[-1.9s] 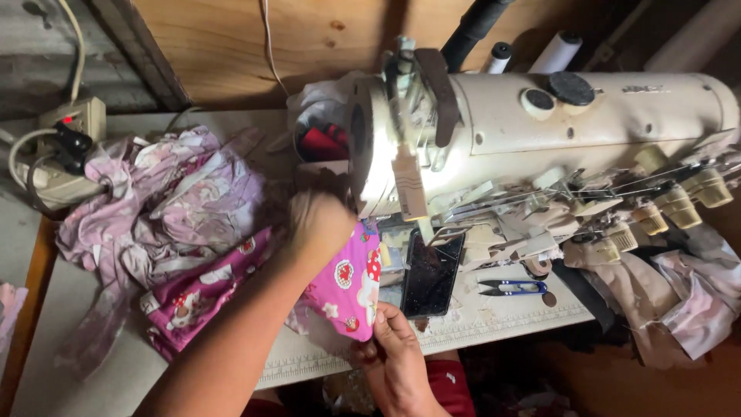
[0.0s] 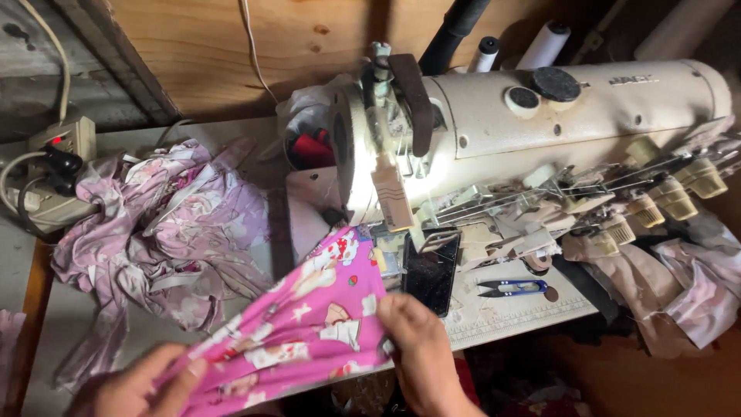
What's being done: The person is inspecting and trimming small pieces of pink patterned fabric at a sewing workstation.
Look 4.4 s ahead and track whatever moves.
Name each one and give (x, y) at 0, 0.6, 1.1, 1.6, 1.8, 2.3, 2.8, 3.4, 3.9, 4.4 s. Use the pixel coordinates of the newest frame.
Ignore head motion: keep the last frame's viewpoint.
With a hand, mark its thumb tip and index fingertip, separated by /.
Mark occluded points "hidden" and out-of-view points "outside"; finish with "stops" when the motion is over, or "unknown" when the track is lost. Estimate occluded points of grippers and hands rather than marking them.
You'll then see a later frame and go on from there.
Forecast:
bright pink cartoon-print garment: (295, 324) (281, 282) (244, 286) (241, 287) (300, 243) (223, 311) (220, 309) (224, 316) (227, 329) (233, 327)
blue-handled thread snips: (513, 287) (513, 287) (513, 287) (513, 287) (513, 287) (511, 293) (332, 274) (367, 292) (363, 346) (359, 337)
left hand: (204, 359)/(208, 359) (184, 286)/(175, 294) (345, 231)/(338, 219) (346, 218)/(332, 236) (312, 184)/(307, 189) (327, 291)/(298, 283) (280, 295)/(291, 302) (302, 340)/(300, 322) (303, 320)/(307, 315) (313, 356)/(323, 344)
right hand: (379, 308)/(379, 311) (376, 282)/(383, 326) (532, 325)/(525, 314) (657, 263)/(642, 269) (521, 307)/(516, 295) (502, 296)/(507, 280) (323, 282)/(338, 273) (332, 303)/(334, 311) (344, 354)/(358, 323) (336, 343)/(347, 317)

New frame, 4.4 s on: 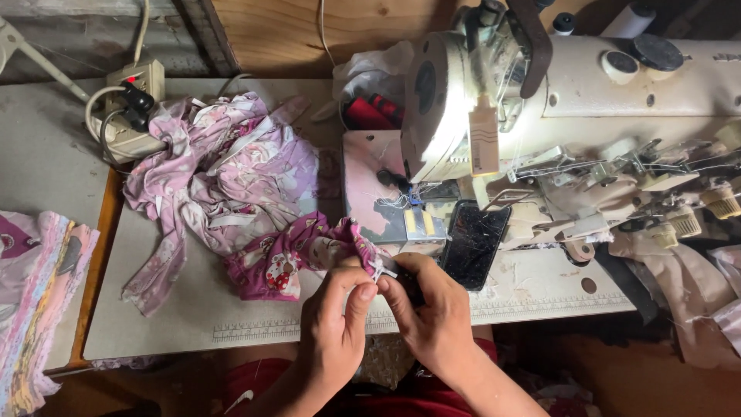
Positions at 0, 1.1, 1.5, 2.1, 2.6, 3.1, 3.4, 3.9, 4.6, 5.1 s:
bright pink cartoon-print garment: (292, 255) (290, 261) (299, 263) (340, 286) hidden hidden hidden hidden hidden hidden
pale pink inside-out pants: hidden hidden hidden hidden (256, 210) (217, 78) (186, 215) (281, 246) (279, 249) (284, 246)
blue-handled thread snips: (405, 281) (432, 286) (458, 293) (496, 340) (525, 301) (547, 272) (547, 272) (547, 272) (536, 274) (536, 275)
left hand: (364, 289)/(371, 283) (387, 279)/(391, 270) (382, 263)/(389, 267) (414, 346)/(429, 342) (255, 237)/(260, 235) (117, 65)/(128, 62) outside/(47, 153) (255, 241)/(265, 219) (403, 325)/(401, 325) (418, 304)/(417, 308)
right hand: (382, 285)/(393, 265) (399, 291)/(394, 286) (427, 287)/(425, 275) (472, 351)/(482, 301) (622, 320)/(625, 304) (445, 329)/(443, 300) (304, 337)/(320, 259) (387, 315)/(382, 309) (537, 288)/(530, 268) (536, 284)/(535, 264)

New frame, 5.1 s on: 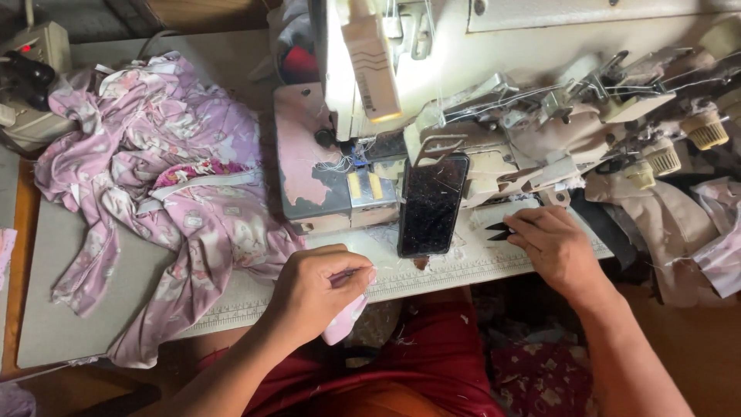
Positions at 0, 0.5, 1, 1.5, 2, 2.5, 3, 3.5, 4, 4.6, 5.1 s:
pale pink inside-out pants: (214, 226) (217, 233) (214, 238) (214, 243) (198, 299) (207, 219) (203, 227) (208, 222) (205, 221) (192, 234) (173, 203)
blue-handled thread snips: (509, 229) (463, 282) (427, 268) (574, 241) stops
left hand: (372, 275)/(372, 279) (374, 280)/(377, 280) (376, 299)/(379, 292) (324, 299)/(307, 263) (146, 218)/(173, 168) (336, 319)/(330, 319) (295, 354)/(277, 369) (295, 368)/(301, 364) (295, 357)/(292, 347) (276, 359)/(273, 357) (306, 150)/(307, 161)
right hand: (508, 239)/(507, 218) (476, 285)/(460, 270) (438, 270)/(432, 279) (428, 300)/(416, 282) (358, 338)/(358, 343) (375, 305)/(368, 319) (346, 343)/(350, 361) (357, 354)/(350, 350) (335, 370)/(329, 347) (348, 350)/(338, 338) (343, 215)/(335, 247)

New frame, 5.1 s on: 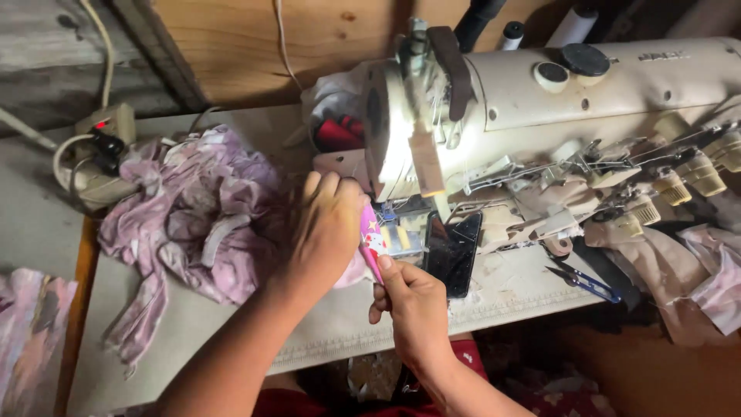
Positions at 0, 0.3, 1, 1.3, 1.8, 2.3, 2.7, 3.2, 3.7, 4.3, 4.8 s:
pale pink inside-out pants: (237, 253) (249, 240) (241, 249) (243, 240) (239, 236) (240, 240) (237, 239) (239, 233) (288, 236) (260, 222) (247, 245)
blue-handled thread snips: (584, 280) (584, 280) (584, 280) (584, 280) (584, 280) (584, 280) (584, 280) (584, 280) (570, 277) (491, 285) (424, 262)
left hand: (350, 206)/(350, 215) (368, 195)/(361, 196) (369, 196)/(362, 194) (366, 198)/(359, 202) (354, 178)/(358, 169) (371, 184)/(376, 164) (362, 199)/(350, 201) (355, 166)/(358, 165) (370, 192)/(365, 185) (380, 232)/(363, 236) (350, 261)/(338, 233)
right hand: (381, 260)/(374, 289) (399, 250)/(399, 290) (400, 248)/(389, 283) (391, 253)/(406, 254) (392, 256)/(389, 241) (562, 281)/(561, 273) (385, 260)/(387, 232) (388, 261)/(391, 233) (580, 289)/(570, 268) (456, 291)/(460, 245) (387, 265)/(388, 270)

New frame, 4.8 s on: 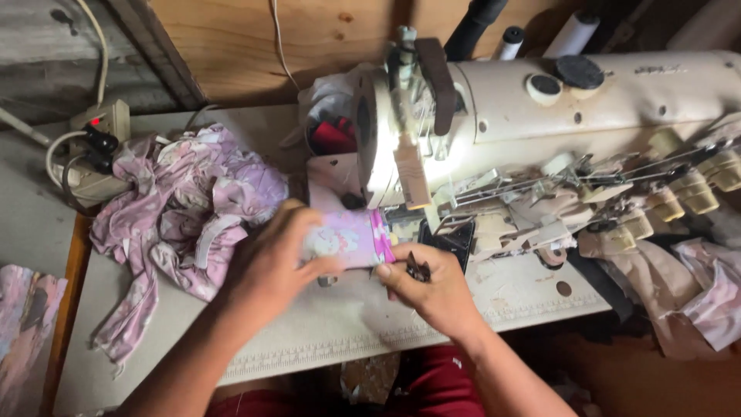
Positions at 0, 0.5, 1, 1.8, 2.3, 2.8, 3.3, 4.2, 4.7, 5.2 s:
pale pink inside-out pants: (237, 249) (243, 249) (246, 238) (239, 239) (242, 245) (237, 247) (243, 248) (207, 256) (229, 244) (231, 260)
blue-handled thread snips: (415, 270) (409, 301) (408, 278) (413, 287) (415, 283) (392, 282) (399, 286) (414, 293) (347, 244) (392, 272)
left hand: (342, 266)/(329, 238) (378, 273)/(391, 261) (356, 223)/(348, 222) (364, 247)/(362, 250) (380, 260)/(372, 255) (352, 252)/(361, 250) (368, 213)/(357, 226) (329, 251)/(309, 241) (311, 264)/(304, 282) (322, 314)/(315, 322)
right hand: (378, 271)/(379, 277) (378, 295)/(375, 291) (377, 273)/(371, 269) (379, 286)/(376, 278) (387, 275)/(384, 260) (393, 283)/(383, 242) outside (414, 301)/(419, 272) (350, 255)/(363, 250) (363, 271)/(370, 286)

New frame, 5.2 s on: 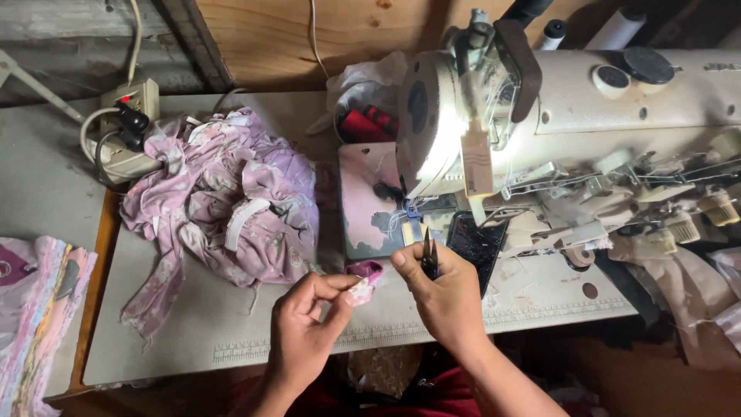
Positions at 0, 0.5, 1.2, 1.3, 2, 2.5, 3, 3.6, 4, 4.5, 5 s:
pale pink inside-out pants: (266, 237) (270, 239) (268, 245) (266, 246) (270, 245) (284, 256) (279, 263) outside (313, 395) (297, 394) (259, 372)
blue-handled thread snips: (430, 258) (412, 286) (391, 308) (387, 308) (420, 321) (499, 304) (531, 291) (418, 409) (434, 398) (402, 408) (368, 389)
left hand: (353, 297)/(345, 305) (364, 313)/(357, 315) (369, 303)/(367, 314) (369, 306)/(366, 320) (357, 285)/(368, 296) (382, 414)/(363, 413) (318, 289)/(298, 291) (380, 384)/(364, 385) (309, 412)/(314, 399) (344, 382)/(321, 400) (306, 411)/(286, 377)
right hand: (395, 257)/(400, 272) (385, 303)/(390, 315) (382, 314)/(395, 296) (384, 315)/(395, 300) (401, 325)/(421, 295) (486, 301)/(501, 297) (513, 282)/(535, 274) outside/(379, 338) outside outside/(381, 411) (343, 399)/(338, 386)

